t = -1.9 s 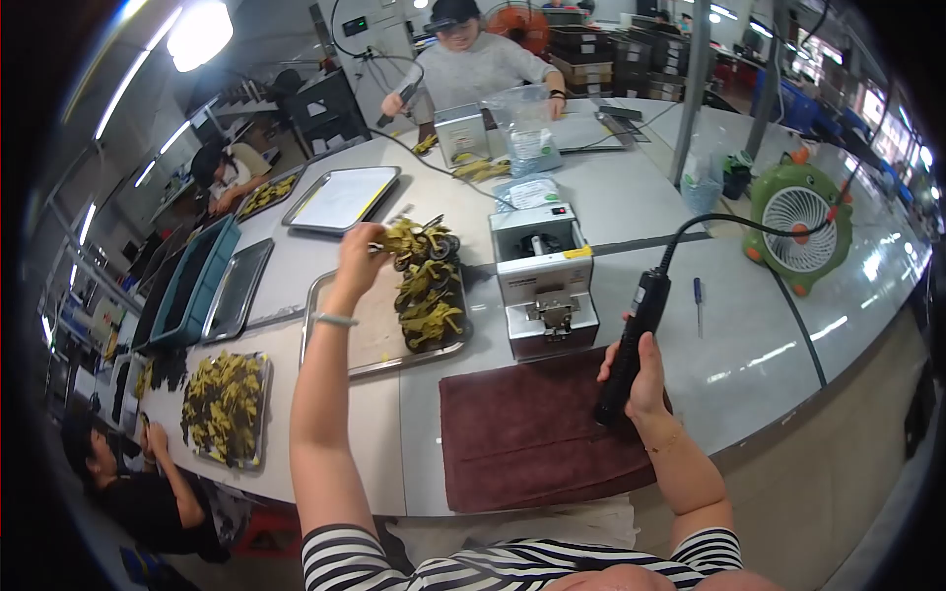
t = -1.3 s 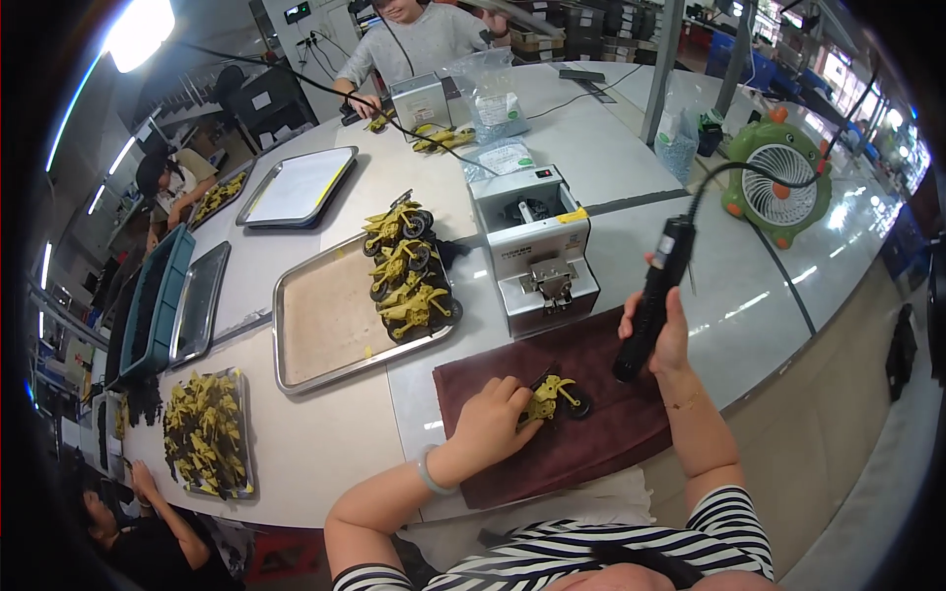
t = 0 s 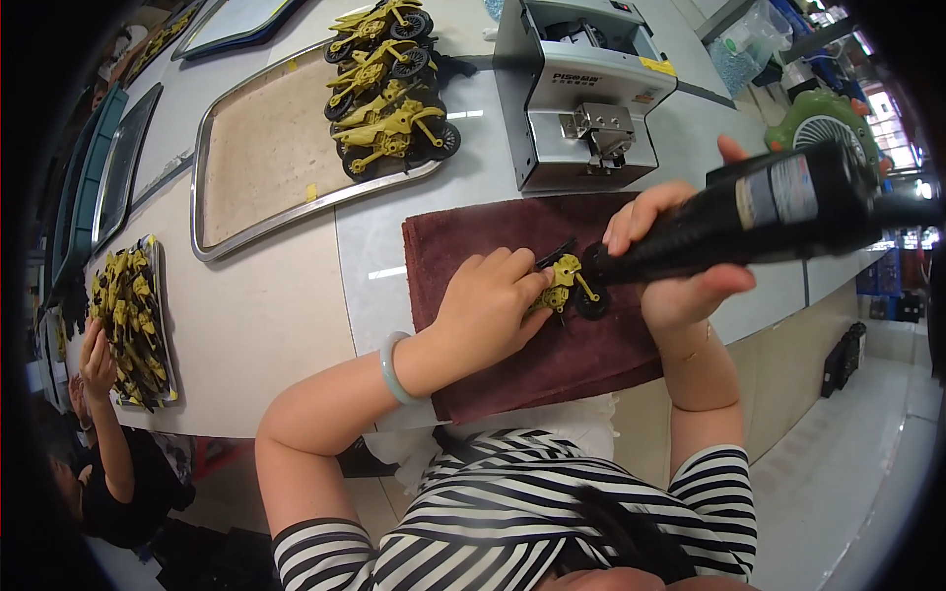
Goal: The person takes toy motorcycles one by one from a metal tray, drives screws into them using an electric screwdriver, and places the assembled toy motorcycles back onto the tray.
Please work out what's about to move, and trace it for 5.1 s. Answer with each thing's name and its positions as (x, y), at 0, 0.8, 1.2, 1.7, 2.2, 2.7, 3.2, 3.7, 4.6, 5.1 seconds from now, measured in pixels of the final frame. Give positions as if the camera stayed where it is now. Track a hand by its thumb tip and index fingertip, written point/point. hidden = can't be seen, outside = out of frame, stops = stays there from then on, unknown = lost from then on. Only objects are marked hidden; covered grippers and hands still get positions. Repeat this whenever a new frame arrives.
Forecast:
black electric screwdriver: (739, 217) (702, 217) (741, 79) (752, 288) (732, 298) (767, 118) (719, 93) (717, 80) (719, 159) (722, 164)
left hand: (540, 311)/(550, 278) (541, 310)/(549, 277) (543, 311)/(552, 280) (541, 310)/(549, 279) (544, 314)/(554, 282) (546, 307)/(548, 283) (548, 301)/(548, 276) (557, 313)/(571, 264) unknown
right hand: (759, 290)/(703, 126) (729, 302)/(671, 136) (791, 108)/(733, 25) (786, 354)/(756, 187) (752, 375)/(719, 231) (837, 169)/(775, 61) (794, 98)/(720, 24) (764, 78)/(714, 26) (716, 158)/(709, 115) (720, 160)/(709, 120)

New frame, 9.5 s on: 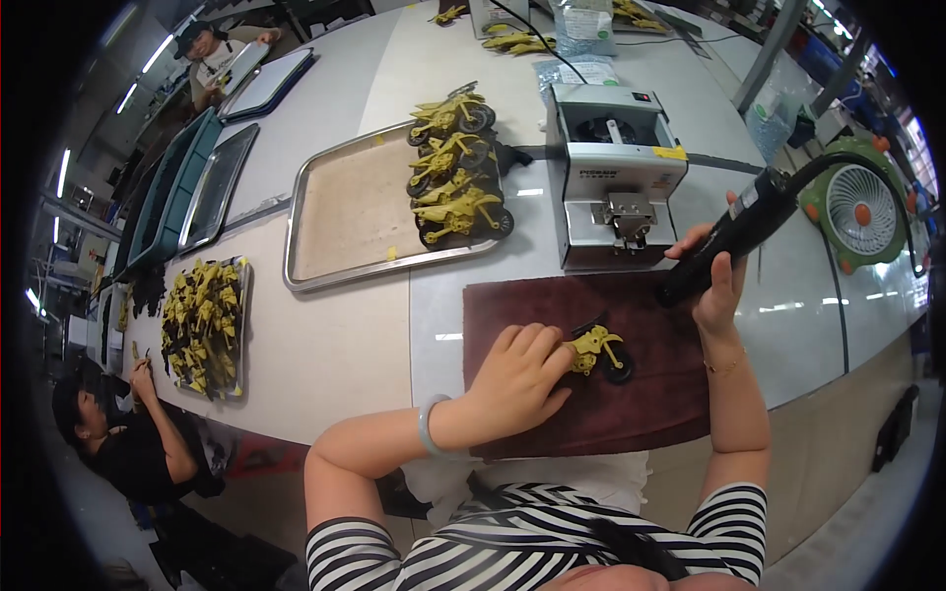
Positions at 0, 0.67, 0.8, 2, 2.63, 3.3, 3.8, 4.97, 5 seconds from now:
black electric screwdriver: (729, 236) (719, 137) (706, 130) (713, 160) (684, 347) (660, 348) (791, 296) (638, 369) (633, 370)
left hand: (560, 391)/(572, 356) (560, 375)/(565, 348) (560, 375)/(565, 348) (562, 371)/(567, 346) (566, 373)/(569, 349) (576, 373)/(571, 354) (577, 369)/(574, 351) (536, 381)/(569, 342) (537, 381)/(570, 342)
right hand: (723, 250)/(723, 196) (719, 160)/(693, 116) (714, 166)/(660, 92) (721, 177)/(688, 123) (664, 415)/(678, 253) (647, 409)/(633, 300) (812, 346)/(746, 230) (626, 439)/(632, 273) (609, 432)/(624, 277)

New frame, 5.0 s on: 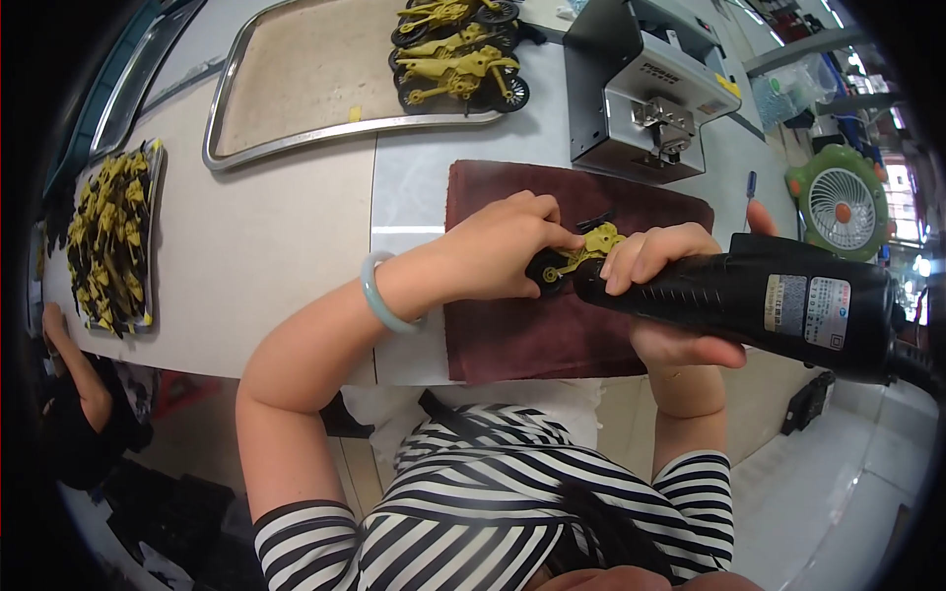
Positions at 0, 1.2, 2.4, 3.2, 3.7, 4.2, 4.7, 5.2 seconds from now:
black electric screwdriver: (746, 297) (762, 311) (701, 163) (822, 214) (726, 184) (729, 182) (738, 189) (738, 188)
yellow toy motorcycle: (584, 251) (583, 252) (582, 258) (596, 252) (571, 261) (247, 448) hidden hidden
left hand: (530, 286)/(575, 246) (547, 282)/(575, 253) (561, 314)/(572, 282) (558, 292)/(584, 262) (526, 280)/(558, 222) (232, 445)/(212, 418) outside outside
right hand: (734, 367)/(723, 191) (783, 376)/(806, 222) (698, 236)/(659, 94) (872, 282)/(836, 139) (765, 191)/(732, 146) (758, 185)/(728, 146) (761, 194)/(738, 152) (764, 194)/(741, 153)

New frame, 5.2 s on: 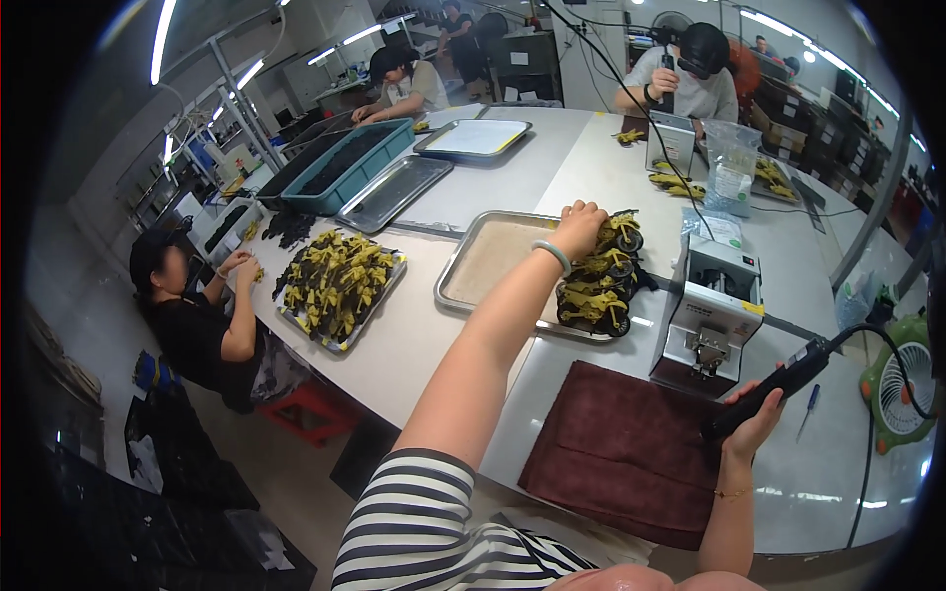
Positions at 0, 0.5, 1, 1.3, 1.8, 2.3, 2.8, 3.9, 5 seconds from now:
black electric screwdriver: (769, 390) (770, 392) (770, 386) (794, 322) (766, 308) (730, 394) (716, 386) (745, 449) (765, 318)
yellow toy motorcycle: (612, 228) (628, 269) (639, 438) (643, 437) stops
left hand: (593, 235)/(604, 221) (613, 295)/(612, 275) (619, 460)/(622, 435) (622, 458)/(630, 440) (623, 459)/(642, 437) stops
right hand: (783, 389)/(778, 362) (784, 390)/(780, 362) (773, 390)/(789, 354) (803, 333)/(800, 293) (766, 312)/(775, 262) (712, 422)/(737, 351) (693, 414)/(713, 358) (739, 485)/(780, 393) (780, 334)/(786, 274)

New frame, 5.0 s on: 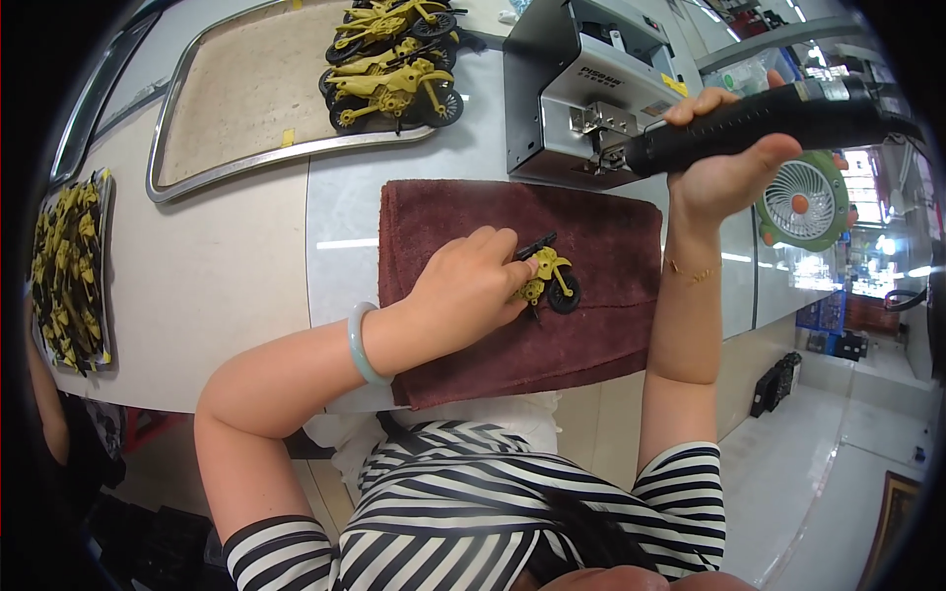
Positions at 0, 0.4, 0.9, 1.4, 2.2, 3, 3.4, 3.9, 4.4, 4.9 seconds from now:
black electric screwdriver: (746, 126) (703, 325) (683, 327) (769, 156) (654, 312) (786, 174) (734, 184) (654, 198) (635, 179) (787, 333)
yellow toy motorcycle: (540, 275) (538, 274) (543, 273) (547, 261) (543, 256) (548, 263) (540, 261) (527, 268) (523, 265) (541, 263)
left hand: (514, 298)/(529, 268) (514, 302)/(530, 271) (516, 303)/(533, 271) (524, 289)/(540, 259) (501, 300)/(533, 259) (512, 298)/(534, 258) (515, 311)/(533, 268) (521, 320)/(526, 284) (520, 319)/(524, 287) (526, 304)/(541, 273)
right hand: (803, 175)/(765, 75) (710, 422)/(728, 224) (657, 398)/(675, 257) (821, 221)/(805, 110) (607, 334)/(664, 213) (833, 253)/(817, 130) (801, 248)/(749, 106) (698, 264)/(639, 105) (652, 255)/(588, 119) (794, 403)/(808, 230)

